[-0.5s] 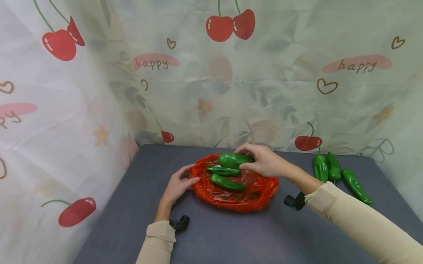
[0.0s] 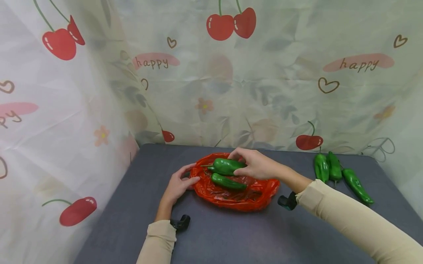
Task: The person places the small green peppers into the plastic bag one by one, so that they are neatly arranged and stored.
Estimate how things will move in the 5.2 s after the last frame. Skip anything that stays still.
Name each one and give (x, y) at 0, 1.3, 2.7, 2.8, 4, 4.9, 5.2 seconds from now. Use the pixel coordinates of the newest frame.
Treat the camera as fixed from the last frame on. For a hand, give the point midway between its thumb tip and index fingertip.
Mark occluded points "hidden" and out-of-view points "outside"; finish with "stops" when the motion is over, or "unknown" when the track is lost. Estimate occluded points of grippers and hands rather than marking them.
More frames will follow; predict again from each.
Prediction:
plump green pepper: (229, 166) (226, 182) (226, 192) stops
right hand: (230, 165) (226, 177) unknown

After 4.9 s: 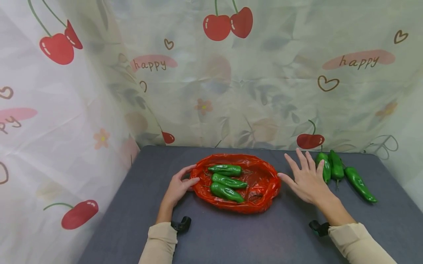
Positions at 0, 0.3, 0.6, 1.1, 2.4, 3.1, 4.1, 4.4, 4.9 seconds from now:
long-stemmed green pepper: (324, 167) (324, 167) (324, 167) (324, 167) (323, 167) (315, 166) (309, 162) (307, 160) (305, 156)
right hand: (280, 163) (285, 163) (290, 164) (299, 163) (309, 162) (307, 165) (305, 158) (306, 157) (304, 155)

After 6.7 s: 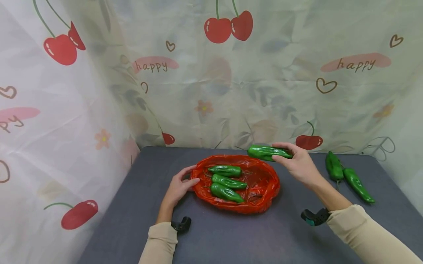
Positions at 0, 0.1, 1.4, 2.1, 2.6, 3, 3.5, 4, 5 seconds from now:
long-stemmed green pepper: (268, 153) (267, 153) (241, 163) (229, 163) (227, 166) (231, 174) stops
right hand: (270, 150) (269, 150) (244, 160) (232, 160) (229, 163) (227, 161) (226, 156) (227, 152) (251, 157)

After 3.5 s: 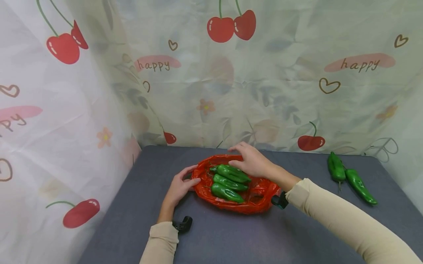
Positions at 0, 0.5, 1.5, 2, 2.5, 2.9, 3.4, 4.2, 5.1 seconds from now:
right hand: (228, 156) (229, 152) (253, 157) unknown

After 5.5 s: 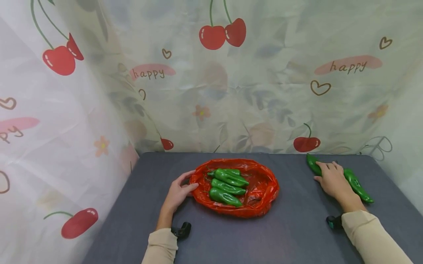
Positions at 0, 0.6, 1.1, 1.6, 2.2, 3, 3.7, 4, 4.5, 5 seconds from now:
dark green pointed pepper: (316, 166) (311, 167) (308, 166) (304, 163) (296, 161) (269, 165) (251, 166) (243, 170) (231, 174) (221, 176)
right hand: (312, 168) (309, 167) (305, 167) (302, 165) (294, 163) (270, 167) (252, 167) (246, 171) (235, 174) (226, 177)

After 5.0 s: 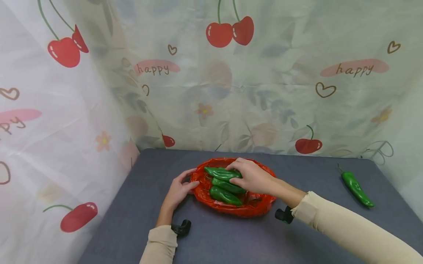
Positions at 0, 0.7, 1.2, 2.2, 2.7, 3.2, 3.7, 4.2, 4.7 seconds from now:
dark green pointed pepper: (223, 175) (224, 177) (230, 185) stops
right hand: (228, 176) (227, 176) (227, 172) (237, 177) (249, 177) (257, 176) (268, 174) (281, 174) (292, 175)

